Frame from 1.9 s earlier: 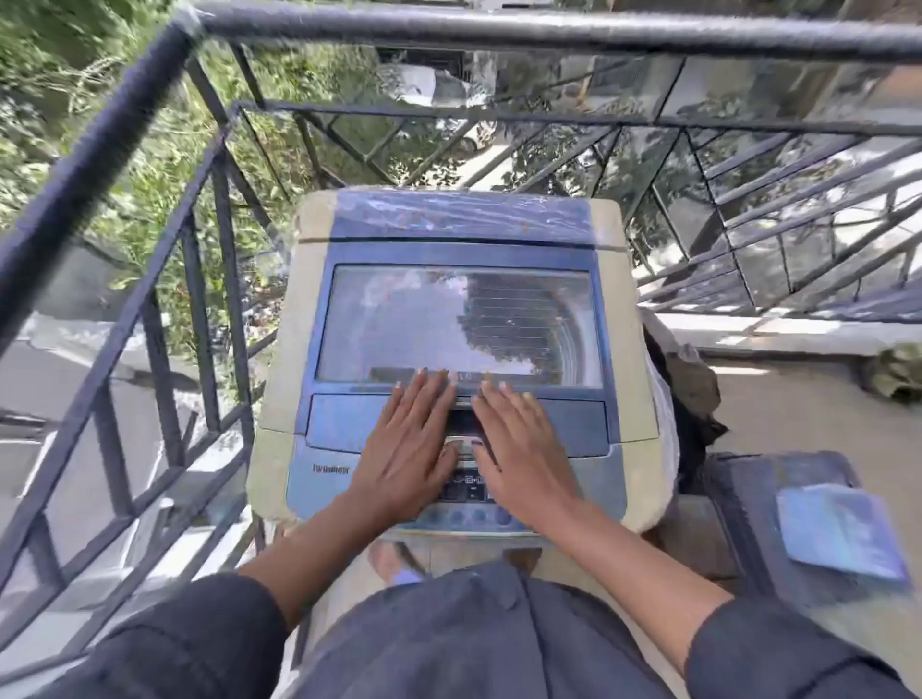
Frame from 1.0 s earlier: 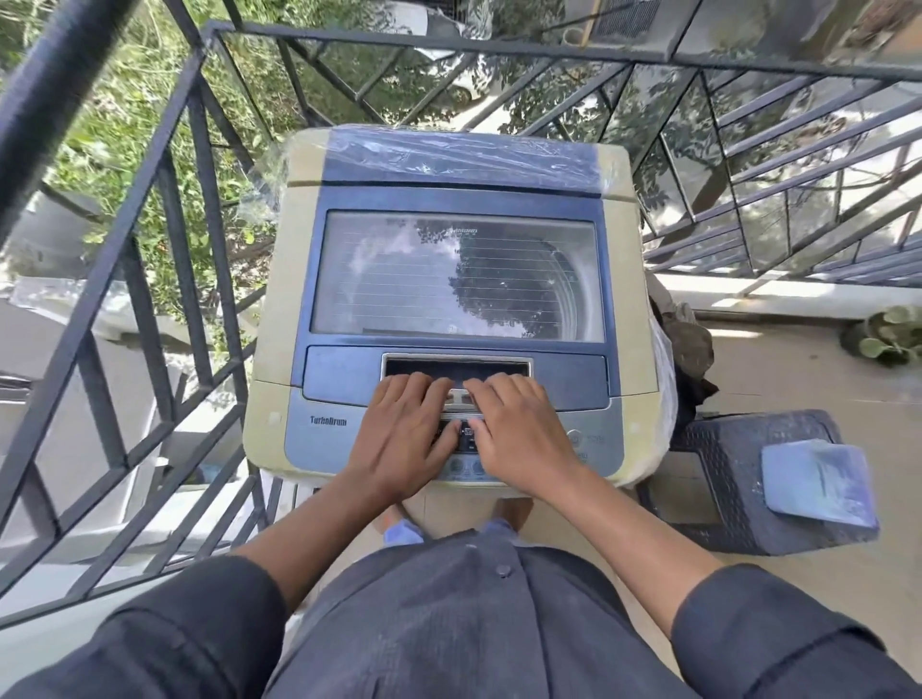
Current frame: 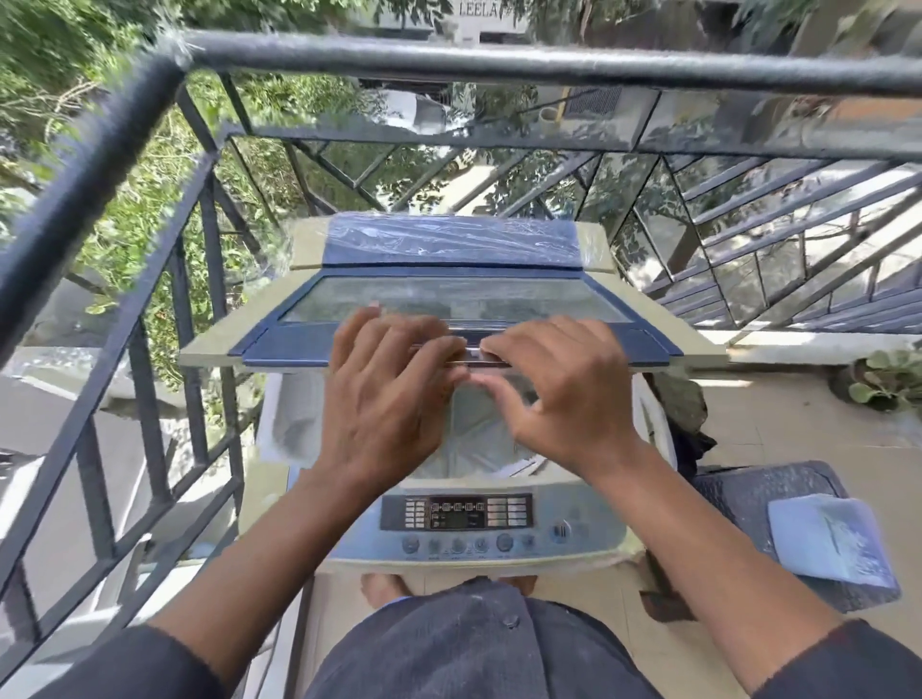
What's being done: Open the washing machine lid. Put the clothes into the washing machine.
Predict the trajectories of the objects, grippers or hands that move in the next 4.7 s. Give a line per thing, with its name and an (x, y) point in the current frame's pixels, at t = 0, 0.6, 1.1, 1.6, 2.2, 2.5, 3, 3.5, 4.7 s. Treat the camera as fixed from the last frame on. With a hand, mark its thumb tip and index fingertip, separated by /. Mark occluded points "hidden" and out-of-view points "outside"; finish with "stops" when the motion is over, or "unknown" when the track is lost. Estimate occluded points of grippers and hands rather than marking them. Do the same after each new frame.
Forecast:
washing machine lid with glass window: (455, 306) (454, 245) (453, 205) (456, 191) stops
left hand: (449, 356)/(449, 342) (449, 309)/(439, 205) (454, 219)/(442, 96) (463, 181)/(447, 52) (462, 196)/(445, 65) (470, 191)/(453, 70) (462, 288)/(439, 178) (488, 391)/(488, 306) (681, 372)/(679, 361)
right hand: (474, 366)/(490, 354) (508, 214)/(500, 163) (487, 195)/(522, 102) (468, 172)/(510, 67) (473, 181)/(507, 84) (477, 171)/(510, 73) (491, 237)/(528, 159) (548, 385)/(582, 344) (640, 404)/(642, 382)

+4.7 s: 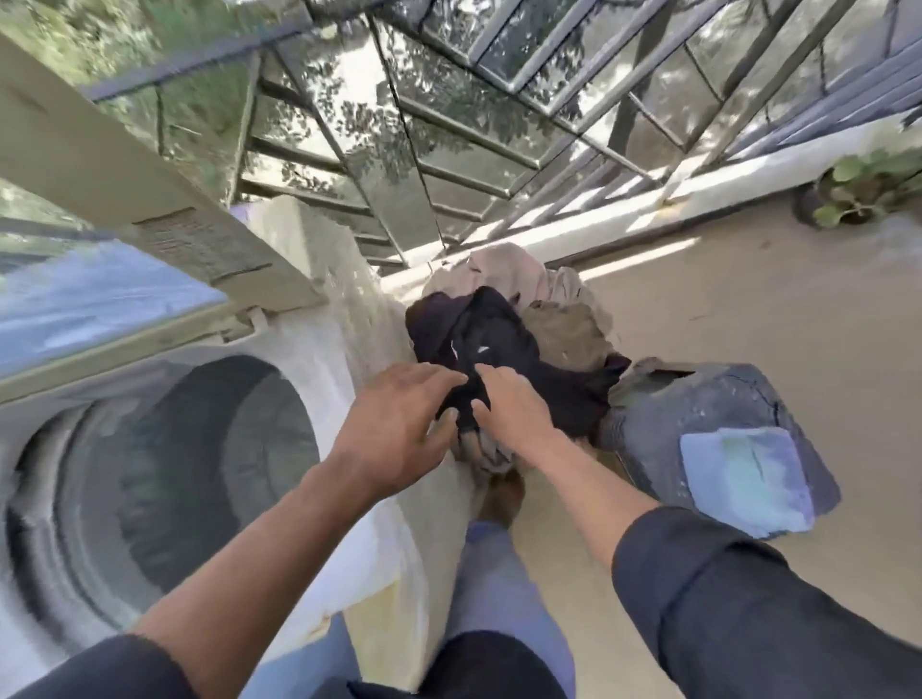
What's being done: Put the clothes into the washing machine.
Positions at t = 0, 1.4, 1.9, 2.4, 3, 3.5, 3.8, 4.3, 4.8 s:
black garment: (493, 346) (536, 284) (427, 303) (259, 352) (131, 530) outside outside (98, 571) (135, 560)
left hand: (451, 410)/(460, 379) (481, 350)/(474, 325) (262, 345)/(271, 292) outside/(1, 386) (162, 596)/(126, 581) outside outside (90, 591)/(93, 525) (142, 597)/(160, 550)
right hand: (474, 402)/(481, 364) (588, 313)/(554, 248) (456, 476)/(518, 398) (479, 397)/(456, 380) outside (227, 565)/(200, 451) (130, 531)/(52, 517) (136, 589)/(104, 508) (194, 587)/(205, 552)

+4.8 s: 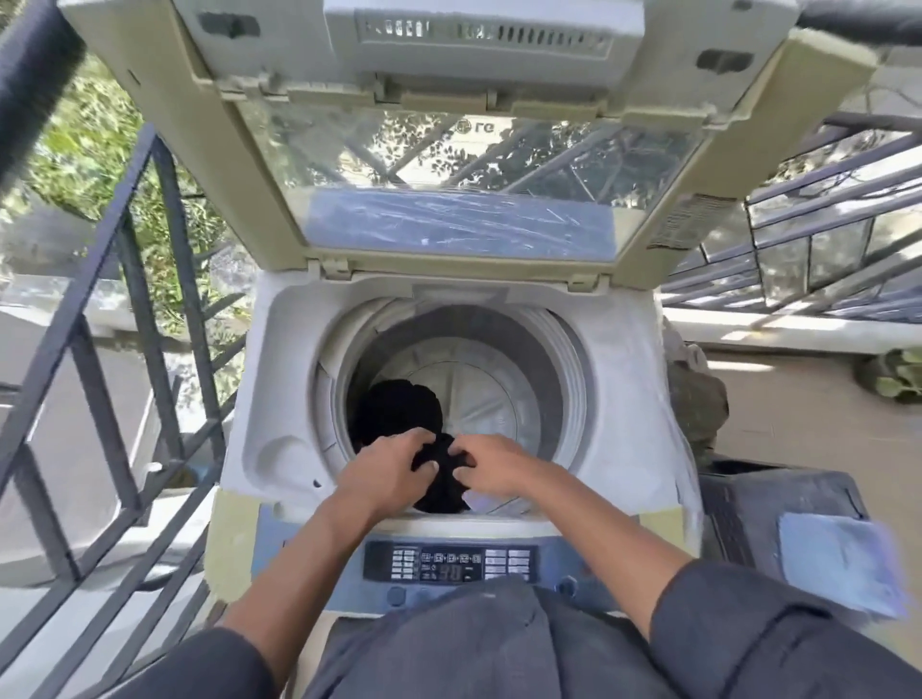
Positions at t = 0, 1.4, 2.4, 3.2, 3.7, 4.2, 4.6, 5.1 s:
black garment: (411, 432) hidden (427, 457) stops
olive-brown garment: (699, 404) (674, 394) (671, 390) (739, 332) (628, 258) (568, 362) (492, 348) (488, 405)
left hand: (434, 460)/(434, 432) (724, 389)/(684, 392) (704, 396)/(712, 356) (789, 316)/(850, 282) (753, 248)/(774, 213) (602, 505)/(570, 343) (470, 455)/(486, 360) (471, 437)/(487, 396)
right hand: (455, 472)/(447, 451) (698, 420)/(690, 409) (680, 377)/(679, 379) outside (742, 402)/(737, 383) (685, 398)/(692, 333) (492, 479)/(468, 393) (522, 436)/(514, 400)

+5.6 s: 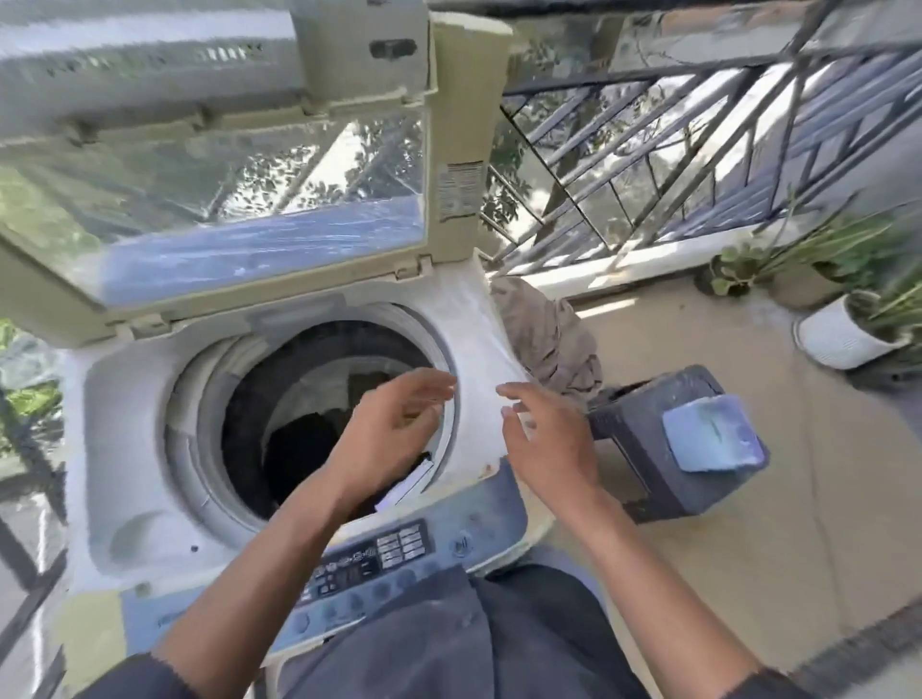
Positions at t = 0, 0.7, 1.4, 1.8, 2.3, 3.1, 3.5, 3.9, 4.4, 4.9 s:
large beige cloth: (547, 339) (553, 317) (534, 327) (561, 309) (602, 314) (590, 345) (631, 321) (699, 293) (651, 246) (645, 287)
left hand: (431, 410)/(456, 385) (518, 289)/(512, 299) (516, 296)/(504, 307) (518, 295)/(503, 305) (578, 281)/(560, 298) (574, 239)/(589, 260) (573, 297)/(561, 300) (642, 215)/(631, 234) (734, 29)/(776, 53) (612, 214)/(588, 201)
right hand: (509, 411)/(497, 390) (543, 341)/(542, 350) (522, 359)/(522, 364) (560, 289)/(563, 292) (612, 223)/(620, 221) (601, 334)/(601, 327) (691, 209)/(695, 206) (721, 130)/(713, 130) (626, 310)/(619, 280) (709, 210)/(696, 221)

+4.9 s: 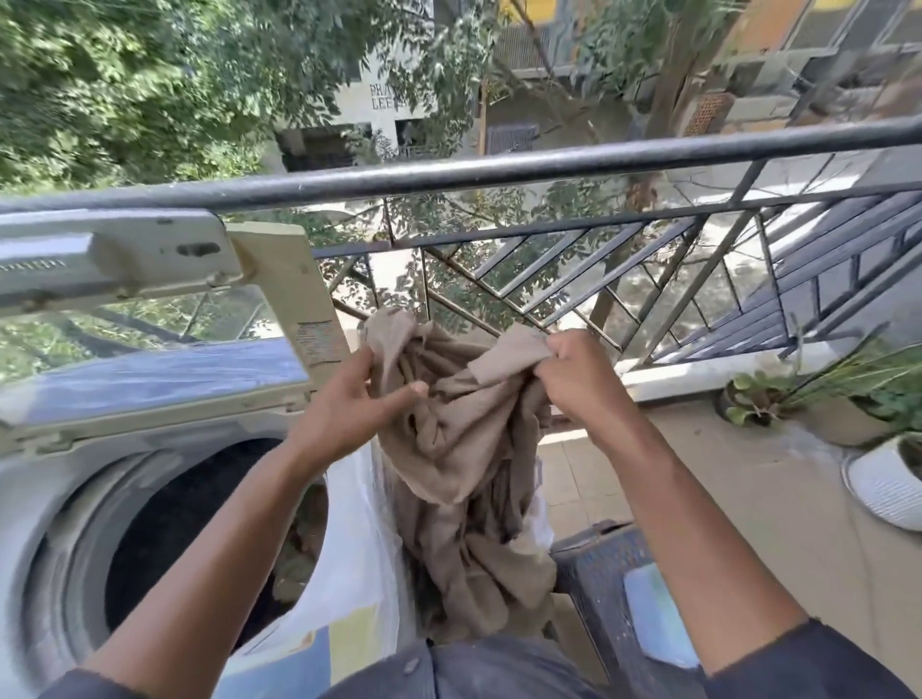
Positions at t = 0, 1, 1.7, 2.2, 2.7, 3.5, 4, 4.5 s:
large beige cloth: (464, 454) (457, 337) (475, 379) (468, 427) (423, 369) (471, 411) (425, 348) (439, 389)
left hand: (421, 381)/(408, 365) (312, 140)/(339, 128) (208, 245)/(253, 265) (455, 342)/(456, 342) (348, 188)/(371, 209) (488, 418)/(475, 362) (390, 252)/(381, 261) (386, 295)/(371, 311)
right hand: (546, 376)/(544, 384) (642, 316)/(632, 312) (687, 238)/(660, 233) (464, 268)/(444, 259) (464, 527)/(482, 471) (493, 300)/(500, 328) (510, 424)/(500, 371) (537, 386)/(534, 408)

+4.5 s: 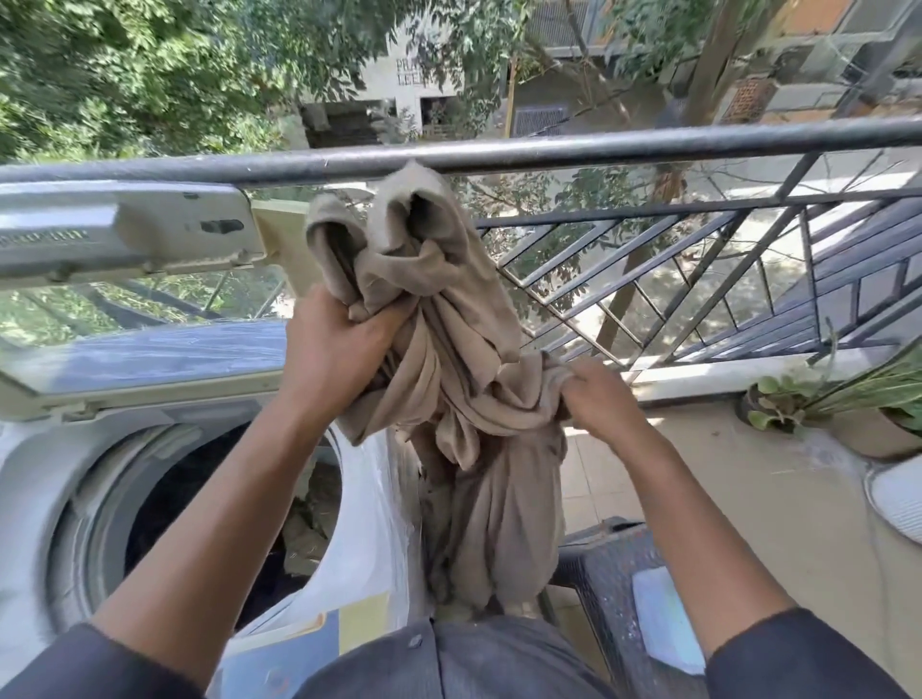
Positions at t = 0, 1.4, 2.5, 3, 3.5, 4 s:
large beige cloth: (461, 382) (454, 339) (468, 376) (442, 327) (469, 415) (477, 411)
left hand: (413, 282)/(396, 299) (387, 281)/(400, 275) (452, 330)/(450, 303) (418, 286)/(430, 274) (382, 393)/(379, 394) (455, 432)/(438, 367)
right hand: (561, 383)/(556, 406) (478, 480)/(492, 449) (454, 309)/(449, 276) (468, 473)/(511, 437) (624, 392)/(602, 395) (508, 302)/(500, 333)

